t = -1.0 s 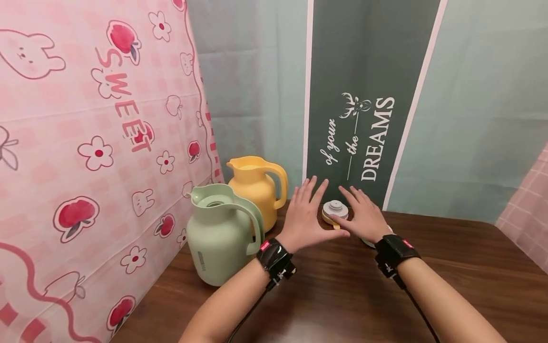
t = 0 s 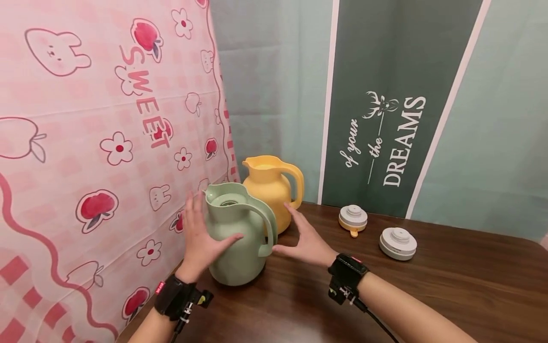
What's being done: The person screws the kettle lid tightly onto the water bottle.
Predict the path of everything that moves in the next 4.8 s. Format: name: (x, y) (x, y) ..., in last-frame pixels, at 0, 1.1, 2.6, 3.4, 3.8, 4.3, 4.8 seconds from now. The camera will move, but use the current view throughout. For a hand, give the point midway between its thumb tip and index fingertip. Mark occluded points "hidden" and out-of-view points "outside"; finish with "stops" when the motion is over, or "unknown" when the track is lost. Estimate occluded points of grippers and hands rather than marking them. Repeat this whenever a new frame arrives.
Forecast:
green thermos jug: (235, 237) (236, 237) (299, 260) (337, 275) (342, 280) stops
left hand: (225, 213) (219, 229) (283, 260) (316, 273) (318, 280) (320, 274) (330, 274)
right hand: (284, 226) (268, 236) (341, 260) (385, 275) (392, 276) (399, 285) (410, 264)

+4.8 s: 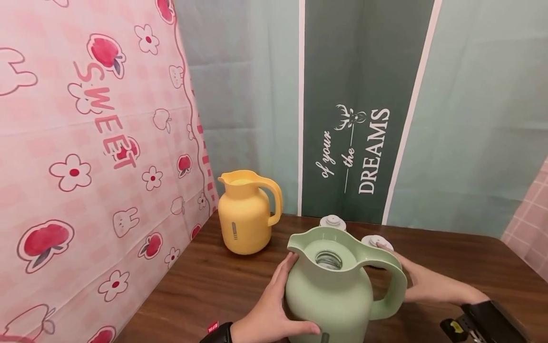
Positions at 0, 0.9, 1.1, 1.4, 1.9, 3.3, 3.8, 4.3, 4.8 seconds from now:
green and white jug lid: (377, 246) (377, 246) (377, 246) (377, 246) (375, 253) (385, 228) (379, 209) (362, 203) (334, 220)
right hand: (392, 271) (385, 242) (381, 245) (378, 251) (376, 261) (409, 216) (405, 193) (387, 194) (355, 214)

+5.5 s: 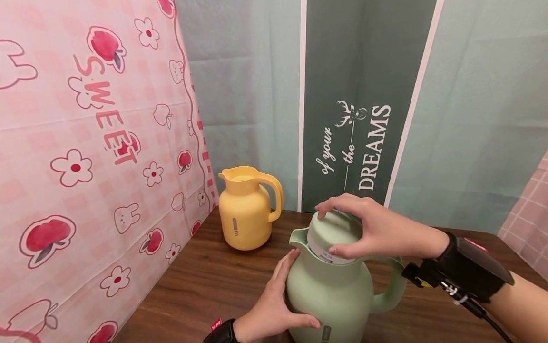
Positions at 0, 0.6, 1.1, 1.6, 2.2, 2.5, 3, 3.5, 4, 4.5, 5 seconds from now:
right hand: (331, 238) (330, 243) (336, 250) (338, 247) (333, 245) (330, 246) (324, 245) (322, 243) (327, 244) (324, 246) (319, 237)

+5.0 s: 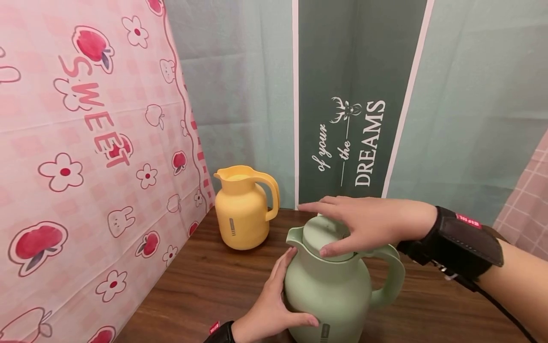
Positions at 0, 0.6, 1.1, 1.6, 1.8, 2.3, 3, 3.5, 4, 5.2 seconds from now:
right hand: (315, 236) (322, 245) (317, 239) (334, 243) (333, 243) (327, 243) (327, 247) (326, 246) stops

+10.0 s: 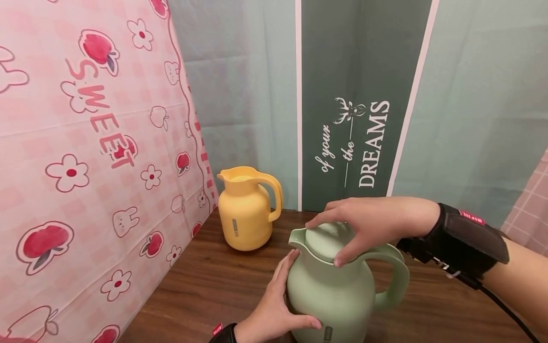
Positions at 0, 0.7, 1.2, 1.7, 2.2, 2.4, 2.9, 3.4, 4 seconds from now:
left hand: (314, 287) (314, 286) (314, 286) (314, 286) (315, 284) (316, 285) (316, 287) (311, 286) (301, 318)
right hand: (327, 250) (324, 248) (324, 251) (321, 248) (320, 246) (320, 246) (339, 250) (402, 280) (371, 331)

